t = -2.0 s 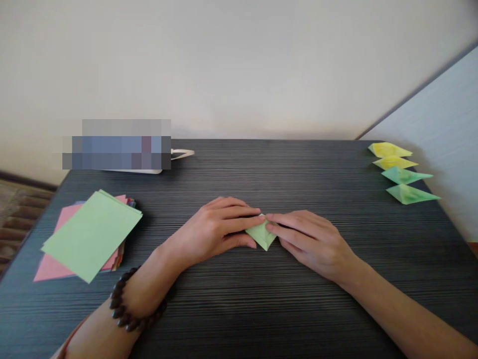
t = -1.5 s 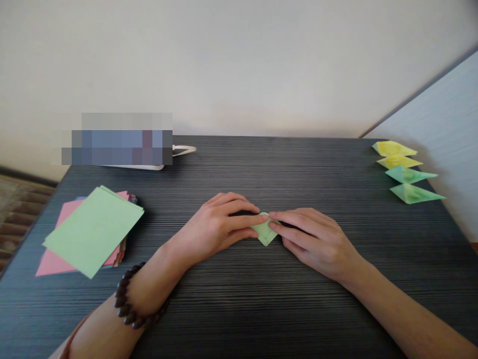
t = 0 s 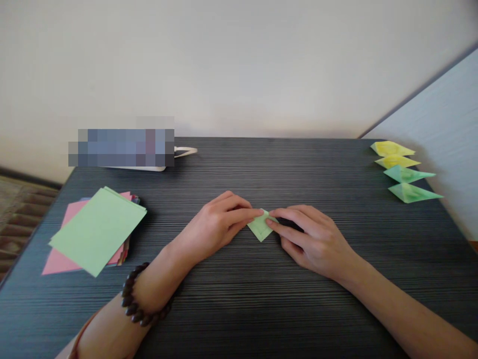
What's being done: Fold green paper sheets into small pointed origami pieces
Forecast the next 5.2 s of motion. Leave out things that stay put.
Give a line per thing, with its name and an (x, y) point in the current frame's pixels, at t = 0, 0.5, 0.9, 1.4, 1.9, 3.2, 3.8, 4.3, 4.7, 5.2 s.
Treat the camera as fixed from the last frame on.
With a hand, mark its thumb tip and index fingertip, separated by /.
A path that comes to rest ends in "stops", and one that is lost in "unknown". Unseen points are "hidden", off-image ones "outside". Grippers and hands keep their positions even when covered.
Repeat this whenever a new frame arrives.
small folded light green origami paper: (261, 226) (260, 225) (260, 223) (262, 219) (267, 225) (271, 235) stops
left hand: (251, 220)/(265, 214) (251, 219)/(255, 218) (253, 217)/(259, 205) (257, 215)/(261, 207) (262, 217)/(266, 211) (272, 233)/(272, 230) (271, 233)/(273, 226) (271, 234)/(273, 227) (271, 234)/(271, 227) (272, 230)/(272, 227)
right hand: (285, 234)/(266, 223) (284, 236)/(265, 223) (282, 235)/(264, 223) (274, 219)/(275, 208) (277, 220)/(274, 213) (280, 230)/(280, 224) (279, 228)/(276, 223) (278, 232)/(276, 229) (275, 232)/(269, 225) (273, 224)/(271, 232)

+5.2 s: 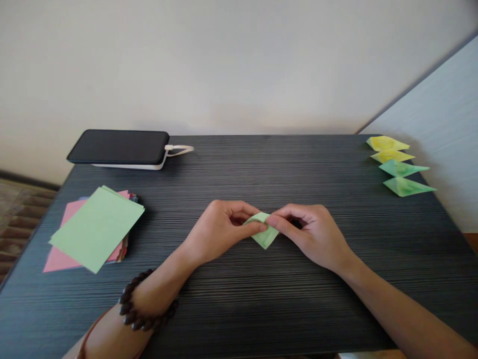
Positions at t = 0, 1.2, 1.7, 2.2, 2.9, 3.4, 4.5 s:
left hand: (268, 225)/(268, 222) (265, 224)/(271, 225) (266, 224)/(264, 209) (262, 231)/(269, 219) (253, 232)/(258, 213) (259, 236)/(259, 213) (255, 239)/(259, 226)
right hand: (268, 219)/(267, 228) (270, 224)/(269, 227) (270, 214)/(272, 222) (270, 215)/(266, 212) (273, 227)/(264, 213) (269, 230)/(266, 213) (277, 233)/(270, 224)

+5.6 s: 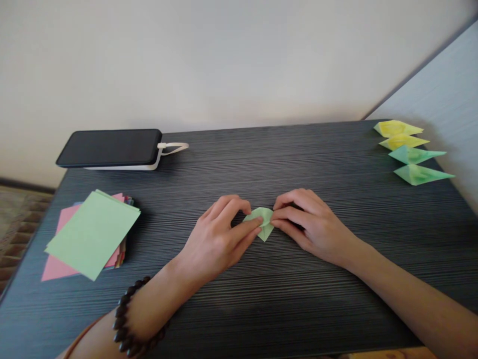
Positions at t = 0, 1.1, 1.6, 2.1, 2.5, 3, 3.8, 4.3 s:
left hand: (256, 229)/(263, 222) (251, 218)/(248, 220) (249, 218)/(253, 208) (250, 218)/(259, 214) (251, 220)/(255, 214) (249, 220)/(257, 215) (254, 237)/(261, 225) (260, 231)/(262, 219)
right hand: (275, 223)/(272, 222) (268, 214)/(279, 219) (269, 213)/(278, 211) (272, 214)/(269, 214) (276, 218)/(263, 214) (277, 219)/(261, 211) (280, 229)/(261, 219) (276, 226)/(267, 223)

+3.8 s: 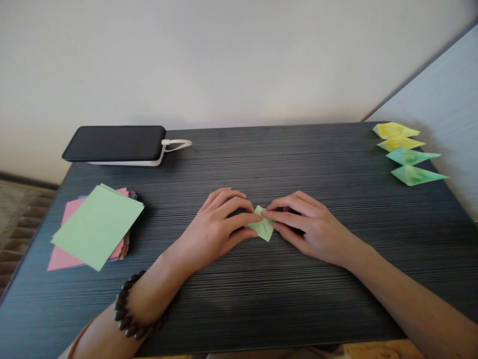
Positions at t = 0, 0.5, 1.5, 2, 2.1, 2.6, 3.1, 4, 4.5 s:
small folded light green origami paper: (263, 224) (263, 219) (267, 214) (264, 216) (264, 219) stops
left hand: (255, 232)/(261, 221) (260, 226)/(263, 215) (261, 216)/(262, 214) (257, 214)/(252, 212) (257, 214)/(251, 215) (251, 221)/(259, 218) (248, 225)/(259, 220) (249, 233)/(262, 225) (247, 243)/(268, 232)
right hand: (280, 225)/(262, 215) (276, 222)/(267, 218) (276, 213)/(274, 213) (271, 216)/(273, 213) (269, 218)/(274, 216) (282, 218)/(264, 216) (282, 225)/(266, 221) (289, 232)/(269, 223) (287, 231)/(273, 222)

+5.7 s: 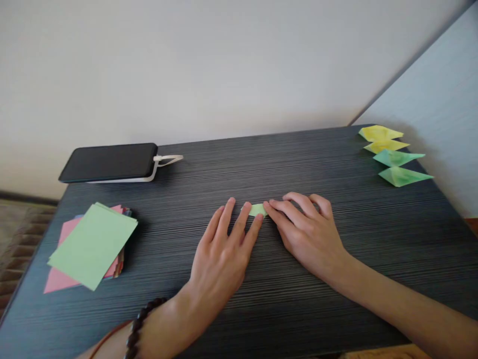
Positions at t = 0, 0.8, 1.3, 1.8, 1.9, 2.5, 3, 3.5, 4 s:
small folded light green origami paper: (257, 209) (254, 210) (249, 215) (254, 219) (254, 221) (261, 216) (257, 223) (260, 239) (262, 229)
left hand: (244, 237)/(261, 217) (243, 233)/(261, 215) (252, 227)/(260, 217) (261, 231)/(255, 212) (265, 236)/(257, 213) (261, 235)/(261, 207) (266, 241)/(258, 214) (270, 259)/(257, 237) (264, 237)/(257, 231)
right hand: (276, 216)/(264, 204) (275, 215)/(259, 205) (266, 221)/(254, 209) (264, 222)/(260, 216) (263, 225)/(259, 218) (267, 223)/(267, 214) (264, 231)/(260, 221) (268, 245)/(269, 239) (270, 228)/(270, 233)

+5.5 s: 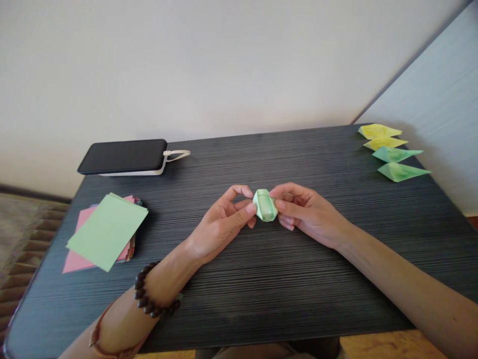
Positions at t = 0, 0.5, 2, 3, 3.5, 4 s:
small folded light green origami paper: (265, 205) (260, 203) (260, 206) (264, 218) (262, 217) (265, 223)
left hand: (257, 208)/(253, 199) (261, 215)/(252, 196) (266, 217)/(258, 202) (275, 230)/(261, 209) (276, 230)/(266, 220) (273, 234)/(262, 205)
right hand: (276, 205)/(271, 198) (271, 215)/(265, 192) (271, 205)/(263, 205) (266, 208)/(265, 216) (266, 211)/(266, 215) (263, 213)/(261, 215)

